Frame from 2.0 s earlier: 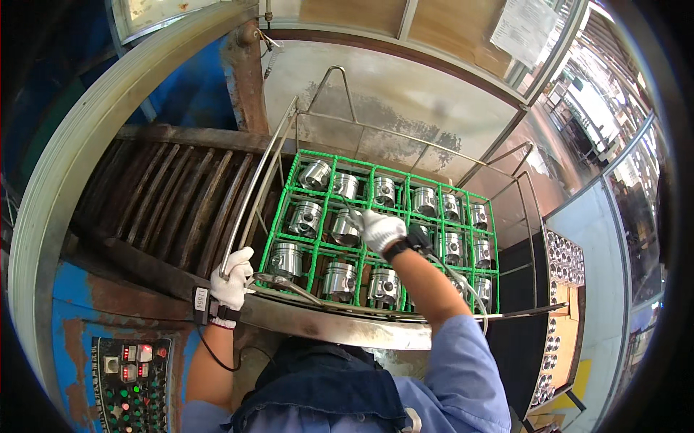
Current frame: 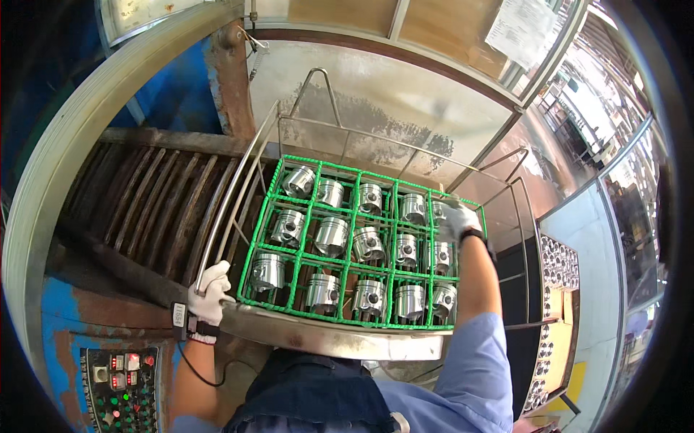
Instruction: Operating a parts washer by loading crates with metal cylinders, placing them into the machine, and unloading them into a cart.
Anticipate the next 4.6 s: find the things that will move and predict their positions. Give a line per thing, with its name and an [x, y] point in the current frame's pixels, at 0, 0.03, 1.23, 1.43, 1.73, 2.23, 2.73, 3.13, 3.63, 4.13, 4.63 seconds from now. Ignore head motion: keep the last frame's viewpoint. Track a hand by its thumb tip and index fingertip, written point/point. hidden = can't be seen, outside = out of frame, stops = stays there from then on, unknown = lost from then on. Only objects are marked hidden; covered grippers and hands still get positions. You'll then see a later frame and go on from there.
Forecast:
metal air blow gun: [447, 208] [461, 209] [492, 243] [494, 244] [389, 211] [437, 263] [412, 259] [385, 276] [311, 347] [457, 367] [458, 343]
left hand: [218, 278]/[223, 264] [218, 279]/[223, 265] [210, 274]/[213, 260] [210, 269]/[215, 258] [213, 258]/[210, 273] [210, 259]/[218, 256] [213, 255]/[219, 256] [215, 257]/[220, 249] [215, 263]/[218, 248] [202, 255]/[202, 238] [198, 254]/[197, 238]
right hand: [433, 208]/[439, 205] [449, 211]/[455, 209] [479, 245]/[485, 254] [477, 245]/[482, 255] [377, 221]/[378, 221] [432, 274]/[445, 281] [400, 270]/[401, 263] [377, 298]/[375, 271] [312, 361]/[314, 351] [445, 367]/[445, 366] [450, 343]/[454, 342]

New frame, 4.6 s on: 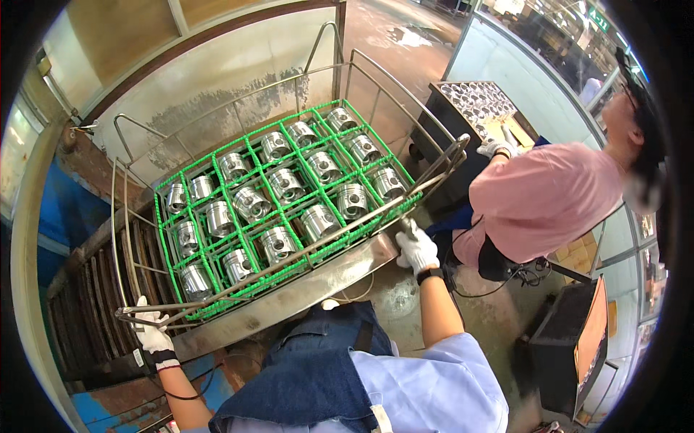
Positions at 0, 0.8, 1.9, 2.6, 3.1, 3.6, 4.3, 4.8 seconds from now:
metal air blow gun: [409, 229] [335, 191] [290, 311] [165, 399] hidden hidden hidden hidden
left hand: [147, 309]/[140, 298] [150, 308]/[146, 301] [170, 308]/[163, 298] [273, 410]/[265, 411] outside outside outside outside
right hand: [399, 235]/[406, 231] [326, 199]/[338, 184] [286, 320]/[289, 311] [175, 409]/[162, 399] unknown

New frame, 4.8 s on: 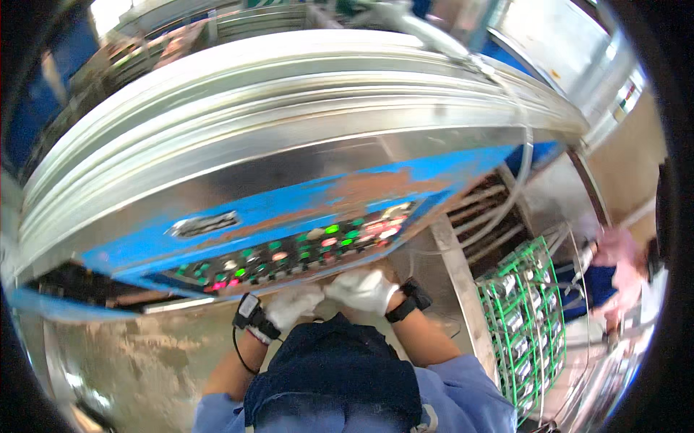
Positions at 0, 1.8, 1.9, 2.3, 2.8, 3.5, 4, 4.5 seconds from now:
silver metal piston: hidden [521, 350] [524, 349] [531, 344] [529, 343] [529, 343] [520, 343] [511, 336]
silver metal piston: hidden [504, 371] [502, 371] [503, 369] [529, 368] [526, 370] [526, 370] [552, 371]
silver metal piston: [529, 299] [529, 299] [529, 299] [529, 299] [526, 298] [528, 307] stops
silver metal piston: [544, 363] [544, 363] [544, 363] [544, 363] [544, 363] [536, 363] [558, 372] [571, 379]
left hand: [314, 293]/[320, 292] [520, 348]/[518, 343] [524, 347]/[521, 343] [533, 332]/[525, 336] [509, 304]/[520, 288] [545, 315]/[531, 314] [519, 340]/[516, 325] [517, 332]/[516, 323]
right hand: [329, 291]/[341, 293] [501, 381]/[497, 377] [499, 381]/[495, 376] [504, 365]/[494, 369] [533, 366]/[532, 360] [530, 367]/[532, 363] [546, 361]/[539, 371] [554, 373]/[556, 370]

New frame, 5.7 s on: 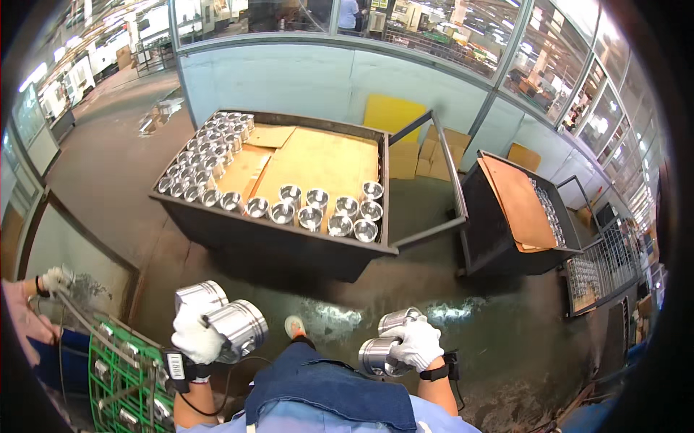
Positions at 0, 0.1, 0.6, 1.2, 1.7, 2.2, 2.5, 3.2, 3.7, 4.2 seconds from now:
silver metal piston: [240, 328] [248, 301] [296, 212] [321, 196] [337, 191] [350, 186] stops
silver metal piston: [381, 357] [385, 334] [388, 193] [367, 198] [369, 190] [372, 180] [374, 174] stops
silver metal piston: [201, 299] [212, 269] [278, 179] [329, 164] [348, 188] [353, 171] stops
silver metal piston: [400, 323] [405, 299] [399, 162] [372, 175] [374, 167] [375, 167] [375, 160] stops
left hand: [216, 315]/[217, 303] [225, 291]/[230, 279] [286, 207]/[289, 201] [334, 187]/[334, 186] [355, 203]/[352, 203] [320, 207]/[320, 194] [297, 283]/[292, 273] outside unknown
right hand: [393, 348]/[386, 335] [397, 325]/[391, 314] [393, 185]/[389, 181] [363, 187]/[365, 188] [366, 190]/[364, 187] [368, 183]/[367, 175] [326, 204]/[321, 189] [217, 431]/[190, 426] outside outside

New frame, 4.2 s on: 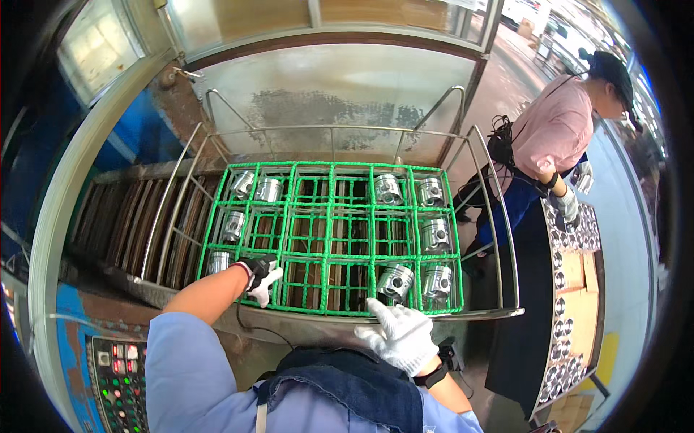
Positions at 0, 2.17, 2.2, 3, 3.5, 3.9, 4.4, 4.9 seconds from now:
silver metal piston: [258, 279] [348, 274] [348, 274] [347, 257] [315, 252] [274, 226] [490, 321] [527, 312]
silver metal piston: [395, 283] [395, 283] [395, 283] [383, 262] [361, 352] [457, 416] [475, 428] [493, 431]
silver metal piston: [232, 226] [238, 223] [238, 221] [293, 236] [292, 230] [317, 243] [586, 337] [583, 288]
silver metal piston: [436, 235] [445, 236] [445, 238] [422, 244] [402, 299] [491, 418] [499, 431] outside
left hand: [262, 307]/[282, 271] [230, 215]/[235, 217] [229, 212]/[234, 214] [333, 259]/[321, 248] [315, 241]/[309, 235] [372, 245]/[378, 234] [555, 335]/[566, 324] [566, 309]/[569, 307]
right hand: [363, 332]/[374, 300] [441, 232]/[442, 227] [443, 232]/[444, 227] [389, 261]/[405, 254] [378, 350]/[388, 315] [471, 421]/[476, 415] outside/[492, 428] outside

